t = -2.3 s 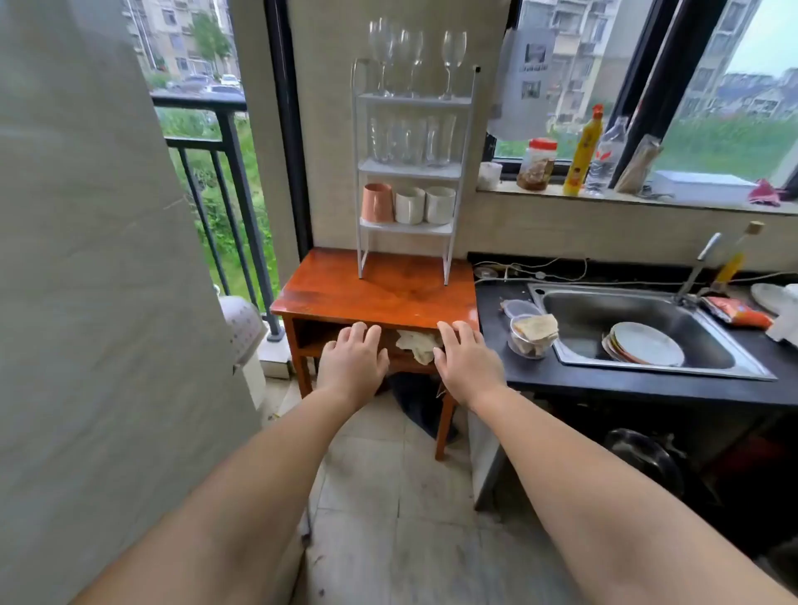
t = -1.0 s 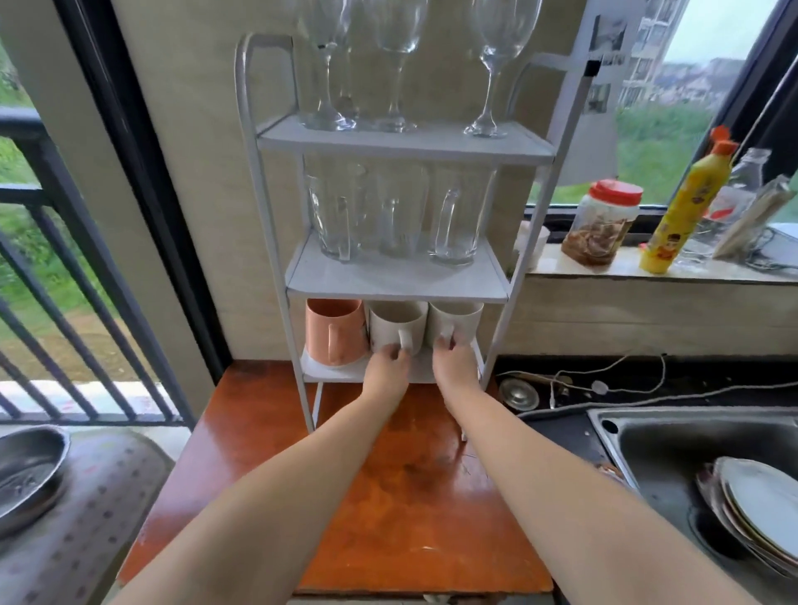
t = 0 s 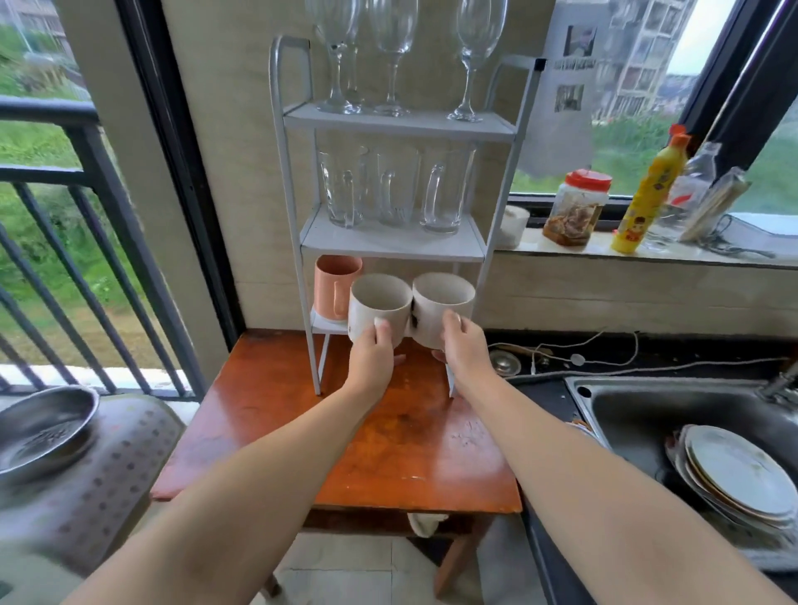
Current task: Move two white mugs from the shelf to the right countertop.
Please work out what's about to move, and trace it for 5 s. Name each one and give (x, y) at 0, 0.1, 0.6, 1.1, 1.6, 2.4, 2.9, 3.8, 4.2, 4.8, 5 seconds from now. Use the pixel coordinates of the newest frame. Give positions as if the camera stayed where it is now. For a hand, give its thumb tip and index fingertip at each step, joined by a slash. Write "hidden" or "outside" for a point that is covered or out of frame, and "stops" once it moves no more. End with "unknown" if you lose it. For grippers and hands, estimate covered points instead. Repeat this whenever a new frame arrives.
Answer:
plain white mug: (379, 307) (384, 330) (651, 498) outside hidden hidden hidden hidden hidden hidden hidden
white mug with purple print: (441, 307) (450, 328) (755, 508) outside hidden hidden hidden hidden hidden hidden hidden
left hand: (382, 318)/(390, 326) (381, 335)/(390, 348) (581, 451)/(605, 502) outside unknown
right hand: (449, 312)/(439, 330) (459, 329)/(449, 351) (742, 502)/(763, 553) outside unknown

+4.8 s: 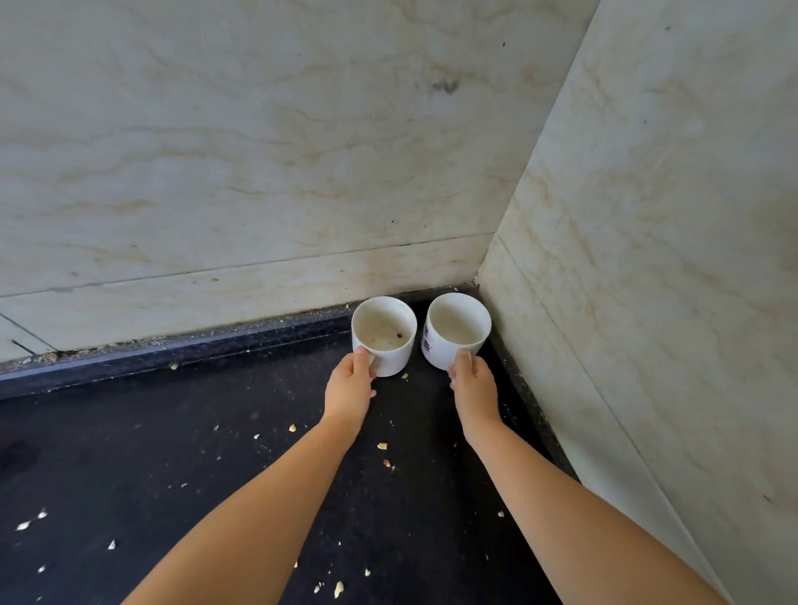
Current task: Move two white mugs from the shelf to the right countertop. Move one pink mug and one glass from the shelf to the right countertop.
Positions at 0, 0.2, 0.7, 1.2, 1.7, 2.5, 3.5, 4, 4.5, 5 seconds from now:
left hand: (360, 347)/(376, 365) (349, 351)/(349, 362) (253, 398)/(242, 376) outside unknown
right hand: (462, 350)/(451, 366) (468, 351)/(471, 360) (340, 374)/(331, 333) outside unknown

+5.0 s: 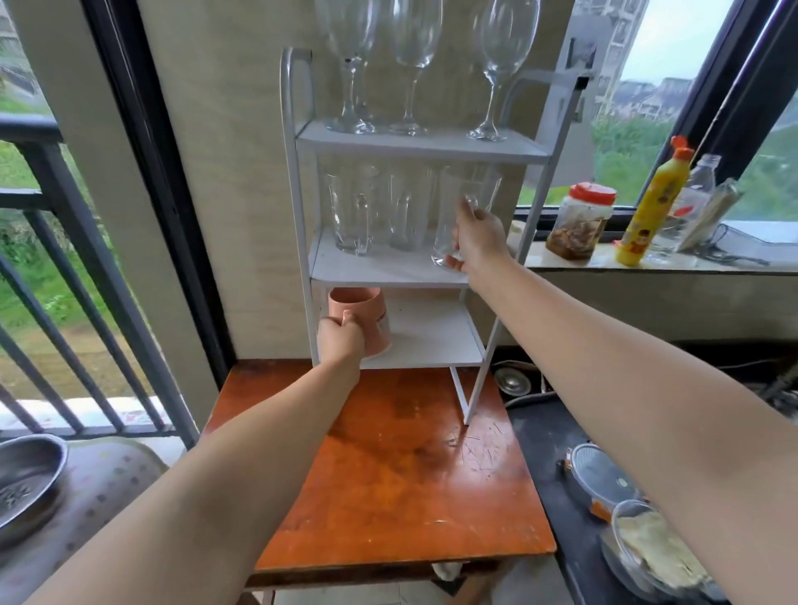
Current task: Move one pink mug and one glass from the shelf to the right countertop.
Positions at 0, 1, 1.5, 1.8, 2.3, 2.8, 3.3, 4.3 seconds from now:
pink mug: (359, 319) (597, 523) outside outside hidden hidden hidden hidden
tall smooth glass mug: (465, 215) outside outside hidden hidden hidden hidden hidden
left hand: (345, 313)/(344, 317) (593, 532)/(582, 536) outside outside unknown
right hand: (461, 198)/(449, 221) outside outside unknown

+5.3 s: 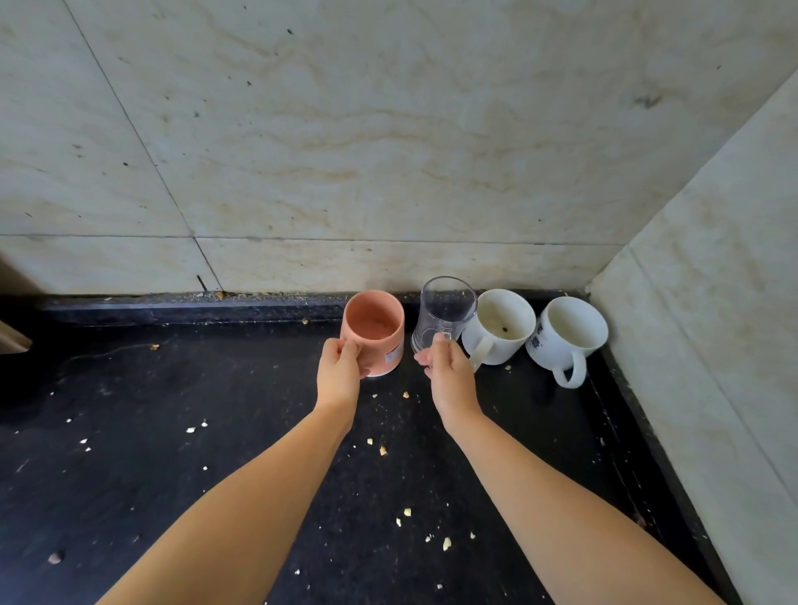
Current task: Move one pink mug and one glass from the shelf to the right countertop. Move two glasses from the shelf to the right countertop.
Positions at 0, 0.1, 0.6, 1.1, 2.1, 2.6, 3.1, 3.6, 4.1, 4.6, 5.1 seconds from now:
left hand: (351, 342)/(356, 344) (351, 344)/(356, 347) (363, 323)/(361, 310) (160, 445)/(158, 415) unknown
right hand: (439, 335)/(421, 354) (439, 336)/(417, 353) (467, 329)/(470, 303) (293, 413)/(263, 365) unknown

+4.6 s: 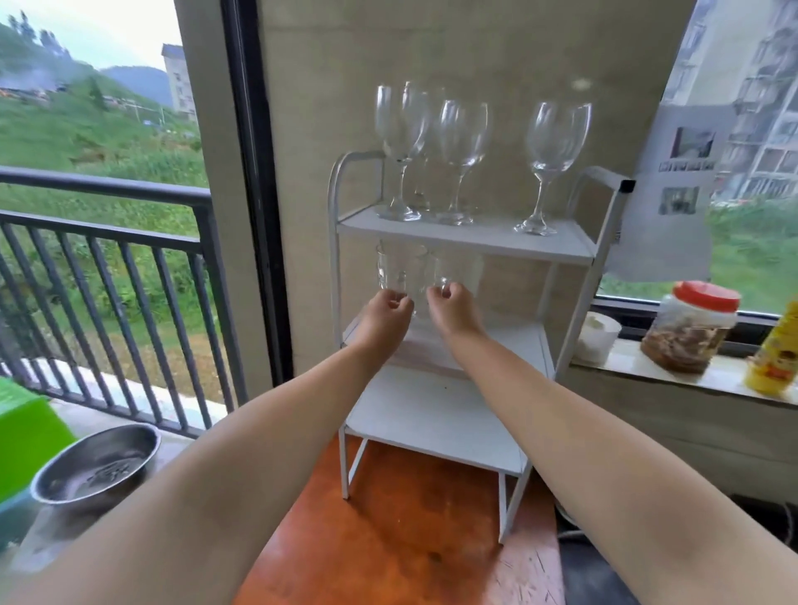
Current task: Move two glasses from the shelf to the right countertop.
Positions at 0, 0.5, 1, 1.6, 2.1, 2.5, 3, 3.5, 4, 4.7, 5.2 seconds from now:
faceted glass mug: (399, 272) (402, 278) (388, 296) (374, 547) outside hidden hidden hidden hidden hidden hidden
ribbed glass mug: (454, 277) (463, 287) (471, 314) outside hidden hidden hidden hidden hidden hidden hidden
left hand: (404, 301)/(409, 303) (408, 280)/(411, 295) (389, 292)/(404, 302) (361, 558)/(398, 596) outside unknown
right hand: (431, 289)/(427, 301) (473, 282)/(463, 305) (482, 301)/(480, 330) outside unknown

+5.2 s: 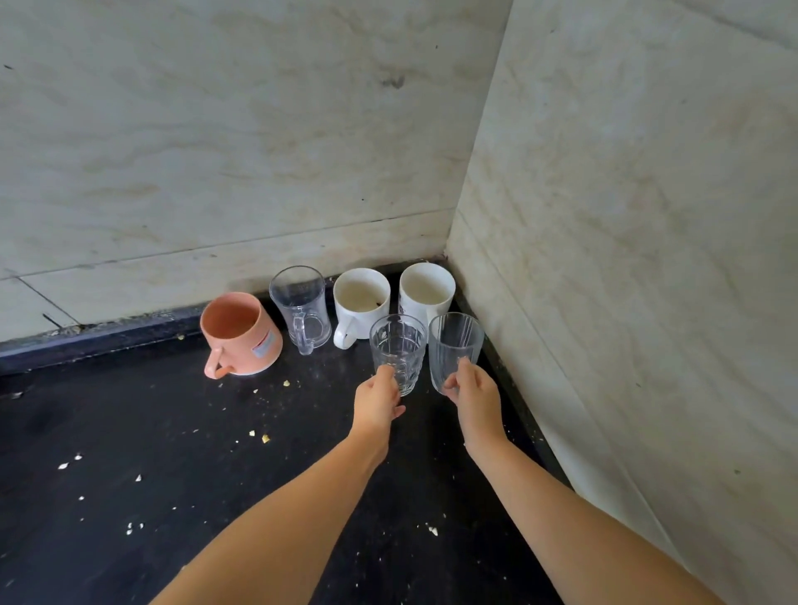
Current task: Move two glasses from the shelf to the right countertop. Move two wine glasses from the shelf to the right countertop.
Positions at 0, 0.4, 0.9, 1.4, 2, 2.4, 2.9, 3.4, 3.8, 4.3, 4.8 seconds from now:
left hand: (392, 376)/(389, 394) (399, 376)/(398, 392) (385, 378)/(392, 385) (289, 402)/(289, 381) unknown
right hand: (461, 359)/(447, 384) (463, 370)/(441, 380) (470, 369)/(458, 382) (359, 385)/(347, 342) outside unknown

